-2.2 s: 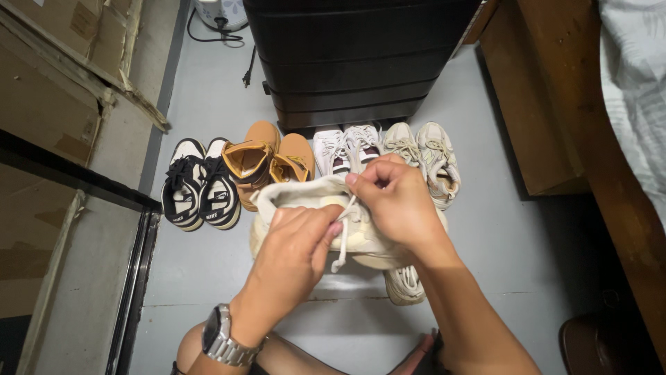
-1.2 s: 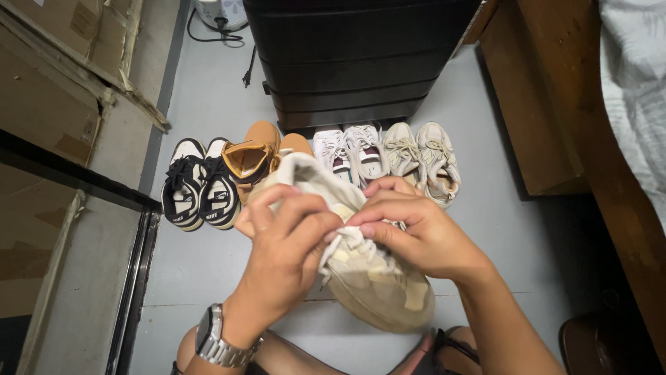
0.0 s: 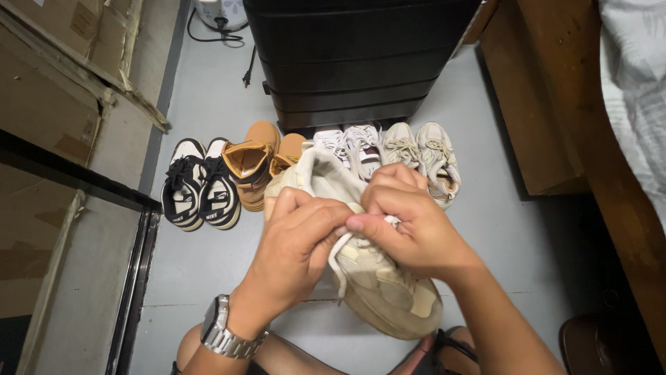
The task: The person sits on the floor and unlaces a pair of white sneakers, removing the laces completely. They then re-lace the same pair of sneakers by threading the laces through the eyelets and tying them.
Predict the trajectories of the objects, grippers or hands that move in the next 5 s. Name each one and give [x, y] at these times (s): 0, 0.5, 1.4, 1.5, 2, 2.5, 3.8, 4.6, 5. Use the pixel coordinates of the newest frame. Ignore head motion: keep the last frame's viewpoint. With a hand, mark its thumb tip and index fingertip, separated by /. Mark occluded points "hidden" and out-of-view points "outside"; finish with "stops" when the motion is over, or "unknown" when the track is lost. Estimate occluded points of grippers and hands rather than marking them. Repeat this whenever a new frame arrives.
cream white sneaker: [354, 248] [354, 245] [370, 265] [369, 266] [369, 238] [374, 280] [352, 227] [350, 224] [351, 217]
white shoelace: [348, 242] [376, 221] [379, 253] [381, 253] [395, 217] [401, 250] [361, 225] [354, 202] [360, 204]
left hand: [346, 231]/[352, 219] [355, 234]/[364, 228] [361, 247]/[364, 237] [363, 248]/[365, 237] [381, 237]/[373, 239] [374, 249]/[369, 246] [321, 230]/[326, 175] [330, 208]/[332, 195] [332, 203]/[331, 194]
right hand: [350, 225]/[379, 229] [388, 159]/[401, 182] [366, 207]/[361, 208] [367, 207]/[381, 194] [410, 146]/[425, 144] [385, 164]/[385, 157] [375, 219]/[370, 222] [352, 214]/[356, 206] [394, 212]/[402, 190]

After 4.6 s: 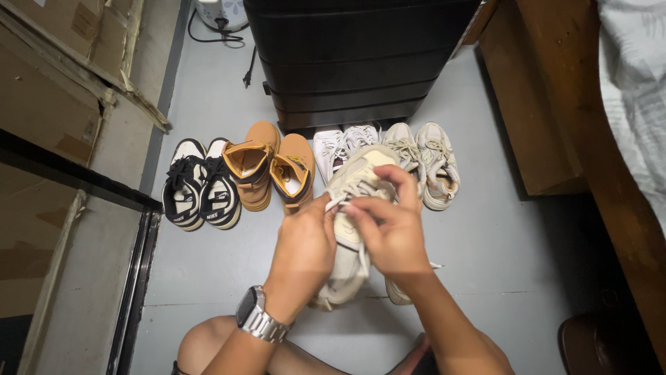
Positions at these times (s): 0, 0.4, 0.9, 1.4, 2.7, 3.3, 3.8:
cream white sneaker: [350, 224] [351, 217] [345, 211] [349, 213] [338, 209] [338, 202] [336, 209]
white shoelace: [354, 202] [359, 204] [366, 194] [348, 194] [351, 205] stops
left hand: [329, 208]/[332, 195] [331, 203]/[331, 195] [319, 196]/[319, 191] [334, 213]/[327, 200] [325, 200]/[320, 187] [313, 204]/[313, 187] [314, 206]/[320, 190]
right hand: [351, 214]/[355, 207] [393, 213]/[402, 191] [414, 196]/[418, 186] [348, 212]/[348, 209] [355, 221]/[368, 214] [370, 205]/[370, 194] [385, 209]/[369, 199]

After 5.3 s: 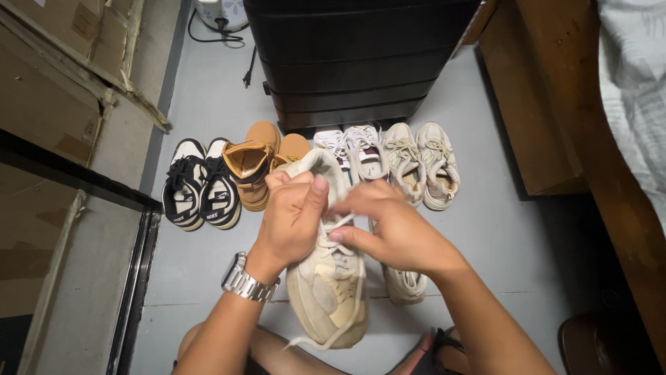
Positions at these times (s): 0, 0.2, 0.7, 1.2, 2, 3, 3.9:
cream white sneaker: [326, 255] [333, 250] [325, 259] [312, 250] [328, 230] [328, 216] [328, 218]
white shoelace: [336, 240] [343, 231] [334, 240] [333, 242] [360, 226] [339, 216] [364, 199]
left hand: [322, 183]/[316, 220] [315, 178]/[313, 215] [319, 179]/[315, 214] [301, 182]/[286, 217] [324, 166]/[305, 200] [325, 193]/[316, 169] [302, 220]/[297, 202]
right hand: [343, 239]/[340, 218] [360, 204]/[354, 207] [340, 227]/[342, 192] [385, 182]/[385, 180] [415, 220]/[405, 236] [361, 218]/[363, 191] [444, 183]/[447, 190]

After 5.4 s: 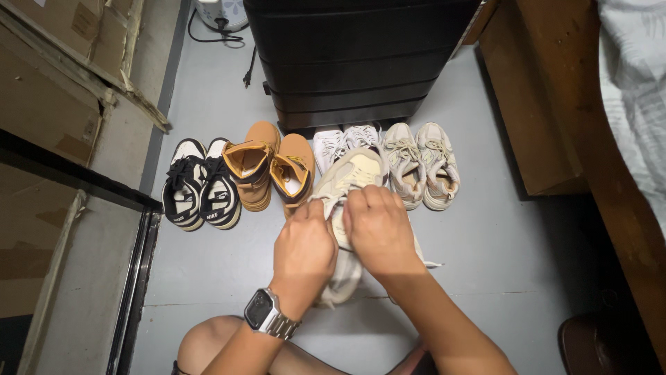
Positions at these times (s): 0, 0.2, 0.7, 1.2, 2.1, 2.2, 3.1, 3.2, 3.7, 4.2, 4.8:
cream white sneaker: [341, 221] [332, 224] [341, 224] [326, 231] [330, 258] [330, 258] [324, 260] [322, 259] [321, 253] stops
white shoelace: [347, 196] [348, 194] [339, 204] [343, 224] [343, 262] [342, 262] [330, 252] [344, 245] [349, 235] [346, 238] [342, 242]
left hand: [327, 221]/[322, 214] [305, 214]/[307, 212] [324, 231]/[320, 217] [302, 241]/[297, 222] [314, 254]/[326, 233] [312, 259]/[317, 235] [347, 269]/[342, 264] [345, 269]/[342, 259] [344, 258]/[342, 247] [345, 261]/[345, 251] [330, 258]/[332, 248]
right hand: [345, 211]/[353, 207] [393, 199]/[399, 196] [350, 215]/[347, 198] [380, 220]/[392, 203] [353, 243]/[346, 246] [352, 244]/[346, 245] [338, 224]/[343, 208] [362, 202]/[359, 192] [360, 204]/[356, 182] [365, 219]/[346, 201] [339, 249]/[344, 245]

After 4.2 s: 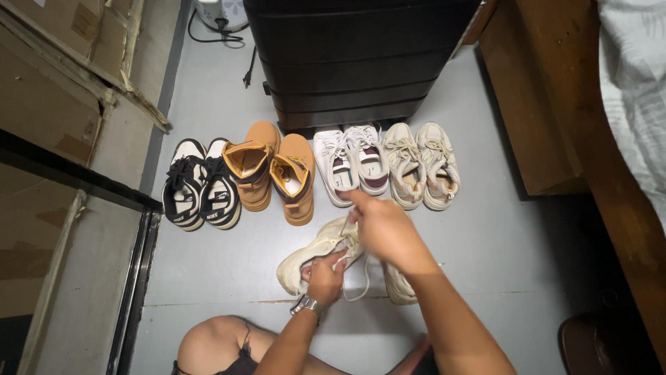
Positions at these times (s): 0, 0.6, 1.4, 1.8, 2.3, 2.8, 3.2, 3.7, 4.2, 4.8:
white shoelace: [348, 237] [343, 242] [342, 248] [342, 233] [338, 228] [340, 226] [340, 224] [332, 223] [335, 209] [335, 229]
left hand: [346, 261]/[346, 250] [331, 258]/[333, 248] [333, 253]/[333, 239] [342, 253]/[339, 246] [341, 253]/[340, 251] [346, 256]/[343, 250] [345, 255]/[341, 250] [343, 253]/[339, 245] [350, 259]/[341, 250] [330, 253]/[323, 241]
right hand: [366, 219]/[347, 201] [340, 249]/[345, 245] [340, 224]/[338, 230] [350, 211]/[347, 205] [334, 232]/[341, 239] [340, 245]/[344, 244] [339, 212]/[342, 209] [341, 228]/[339, 224] [372, 171]/[371, 164] [331, 251]/[338, 246]

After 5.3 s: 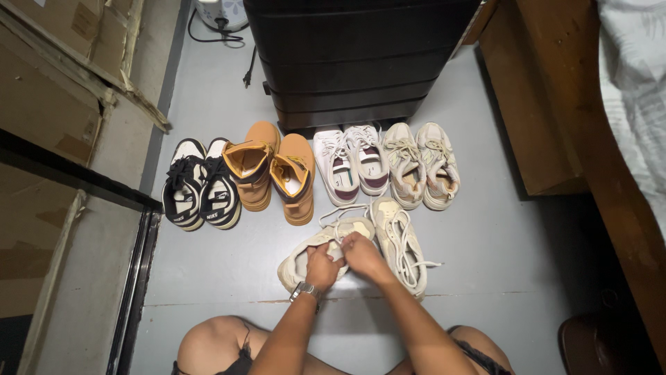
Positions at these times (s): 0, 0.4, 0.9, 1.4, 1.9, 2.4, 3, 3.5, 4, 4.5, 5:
white shoelace: [337, 231] [342, 244] [345, 251] [344, 251] [345, 272] [347, 286] [341, 239] [345, 244] [348, 239] [355, 233] [353, 235]
left hand: [346, 260]/[329, 242] [342, 262]/[329, 244] [344, 262]/[331, 242] [346, 261]/[334, 242] [345, 262]/[333, 242] [344, 258]/[330, 241] [339, 255]/[331, 236] [341, 262]/[338, 238] stops
right hand: [344, 242]/[345, 244] [348, 274]/[349, 254] [357, 287]/[359, 283] [351, 323]/[348, 292] [351, 364]/[362, 351] [360, 355]/[350, 345] [346, 237]/[346, 225] [343, 229]/[345, 231] [361, 223]/[354, 230] [387, 213]/[379, 223] [363, 229]/[359, 217]

